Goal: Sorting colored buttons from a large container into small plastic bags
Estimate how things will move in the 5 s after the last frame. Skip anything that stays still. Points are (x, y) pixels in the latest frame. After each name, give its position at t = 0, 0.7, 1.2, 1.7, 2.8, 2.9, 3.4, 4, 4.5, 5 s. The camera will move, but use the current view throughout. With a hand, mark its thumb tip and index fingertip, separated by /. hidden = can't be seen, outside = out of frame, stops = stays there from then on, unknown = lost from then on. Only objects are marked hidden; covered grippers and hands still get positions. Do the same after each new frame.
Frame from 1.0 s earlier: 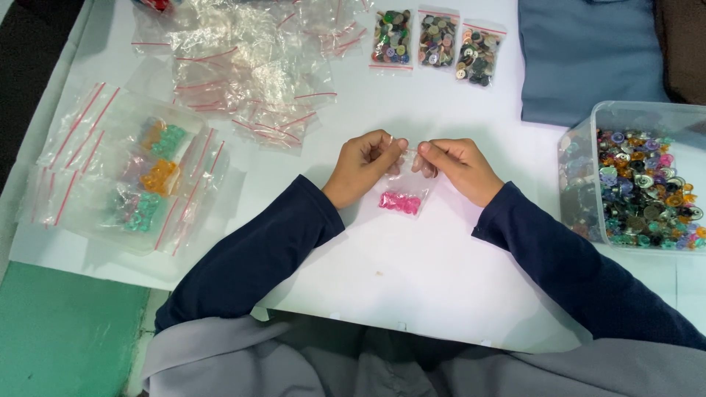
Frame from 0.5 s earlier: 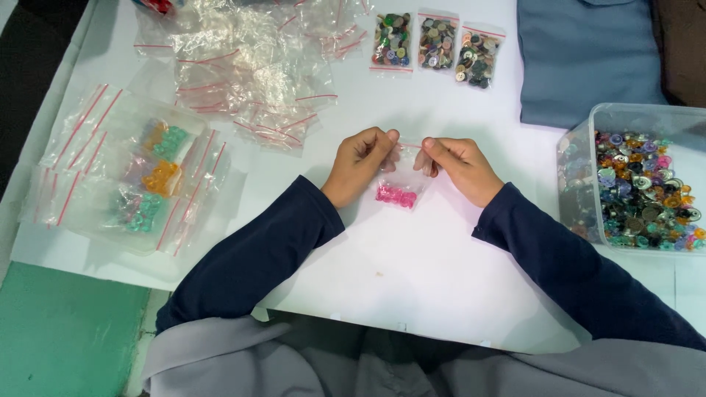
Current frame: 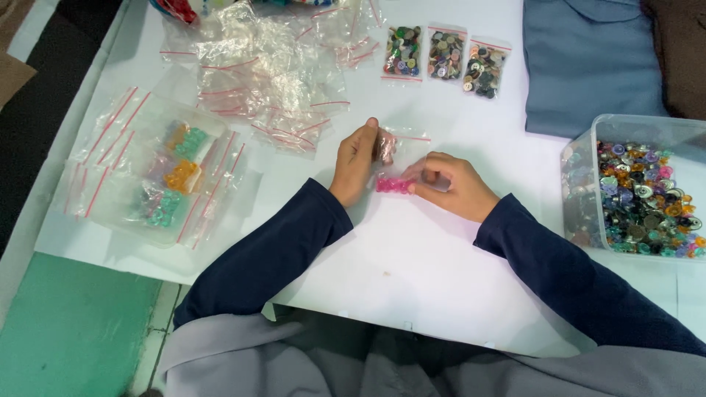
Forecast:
small zip bag of pink buttons: (399, 167) (273, 166) (132, 169) (172, 155) (200, 156) (199, 154) (197, 155) (192, 155) (190, 153) (186, 153)
left hand: (373, 118)/(388, 148) (263, 193)/(219, 157) (114, 197)/(99, 214) (155, 175)/(154, 153) (210, 180)/(205, 190) (208, 180)/(204, 192) (205, 183)/(204, 193) (181, 202)/(185, 214) (191, 210)/(185, 216) (185, 210)/(177, 217)
right hand: (407, 190)/(429, 187) (285, 159)/(263, 133) (143, 152)/(149, 136) (175, 135)/(176, 131) (216, 157)/(211, 158) (218, 158)/(210, 159) (220, 161)/(206, 156) (203, 161)/(202, 164) (210, 168)/(192, 164) (204, 163)/(190, 168)

